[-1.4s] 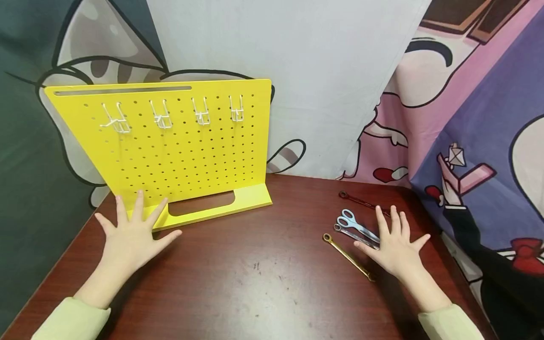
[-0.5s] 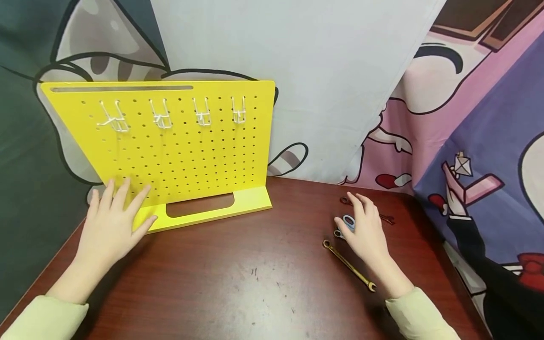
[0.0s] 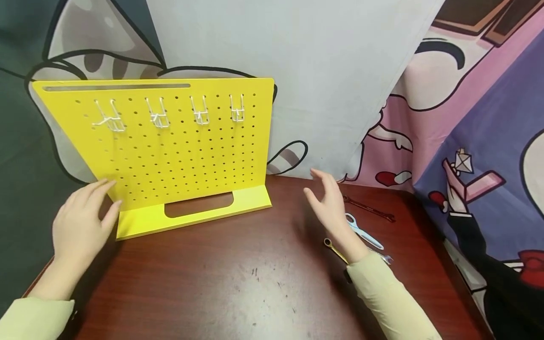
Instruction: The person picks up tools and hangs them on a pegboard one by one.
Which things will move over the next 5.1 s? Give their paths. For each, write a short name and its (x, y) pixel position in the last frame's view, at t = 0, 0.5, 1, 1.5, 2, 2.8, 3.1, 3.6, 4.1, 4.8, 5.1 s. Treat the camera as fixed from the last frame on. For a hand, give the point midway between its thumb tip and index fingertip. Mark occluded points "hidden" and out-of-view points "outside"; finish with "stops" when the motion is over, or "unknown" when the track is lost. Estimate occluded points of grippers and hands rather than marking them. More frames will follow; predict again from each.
yellow pegboard: (178, 150) (178, 150) (178, 150) (178, 150) (178, 150) (220, 149) (242, 149) (266, 151) (280, 154) stops
left hand: (113, 189) (87, 178) (101, 181) (103, 180) (101, 181) (143, 171) (165, 167) (192, 164) (203, 166) (201, 156) (193, 133)
right hand: (308, 179) (282, 158) (267, 149) (262, 151) (263, 152) (294, 158) (314, 162) (335, 168) (346, 174) stops

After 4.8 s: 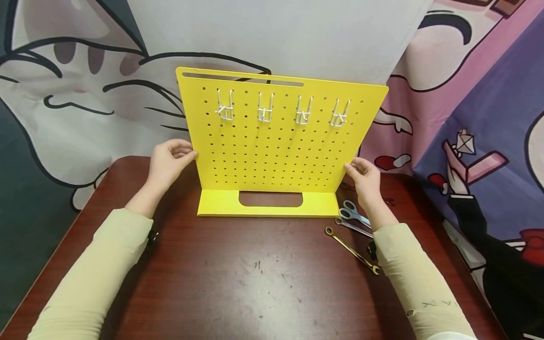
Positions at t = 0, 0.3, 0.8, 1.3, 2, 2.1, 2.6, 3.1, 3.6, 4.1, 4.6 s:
dark red wrench: (388, 200) (388, 200) (388, 200) (388, 200) (388, 200) (388, 200) (388, 200) (388, 200) (388, 200) (367, 191) (368, 191)
left hand: (192, 150) (182, 126) (174, 78) (210, 73) (213, 77) stops
right hand: (347, 163) (347, 162) (348, 163) (348, 162) (348, 165) (349, 167) (366, 177) (364, 183) (362, 186) (358, 189) (358, 189)

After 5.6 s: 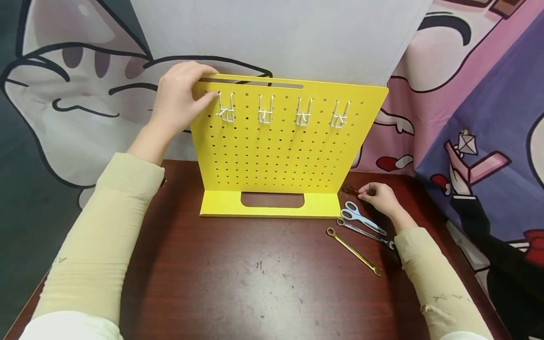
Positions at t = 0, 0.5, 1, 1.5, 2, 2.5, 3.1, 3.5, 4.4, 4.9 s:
dark red wrench: (363, 197) (376, 197) (386, 191) (374, 183) (359, 175) (346, 163) (341, 156) (336, 153) (331, 146) (329, 144)
right hand: (361, 196) (372, 188) (380, 181) (370, 173) (357, 163) (347, 150) (343, 141) (339, 139) (338, 138) (345, 148)

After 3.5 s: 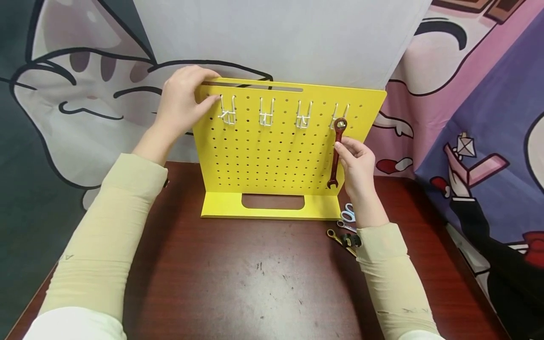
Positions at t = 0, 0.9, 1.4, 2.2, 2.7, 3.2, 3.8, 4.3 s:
dark red wrench: (336, 155) (331, 148) stops
right hand: (338, 141) (337, 140) (345, 150) (356, 193) (362, 209) (366, 218) (364, 222) (364, 224)

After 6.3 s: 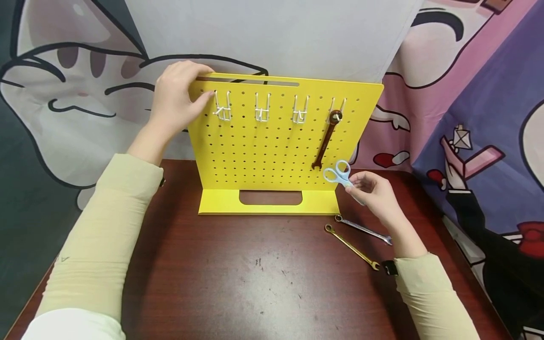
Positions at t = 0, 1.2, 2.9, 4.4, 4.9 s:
light blue scissors: (347, 182) (321, 138) (299, 133) stops
right hand: (348, 186) (322, 144) (298, 140) (317, 182) (330, 206)

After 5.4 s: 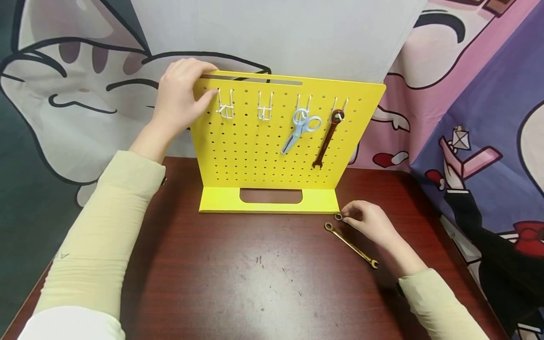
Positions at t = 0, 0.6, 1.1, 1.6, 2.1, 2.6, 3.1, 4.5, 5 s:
silver wrench: (342, 218) (342, 218) (356, 224) (356, 225) (356, 225) (347, 214) (325, 199) (279, 159) (273, 149)
right hand: (345, 218) (355, 223) (355, 225) (354, 227) (354, 226) (346, 215) (322, 199) (274, 152) (270, 140)

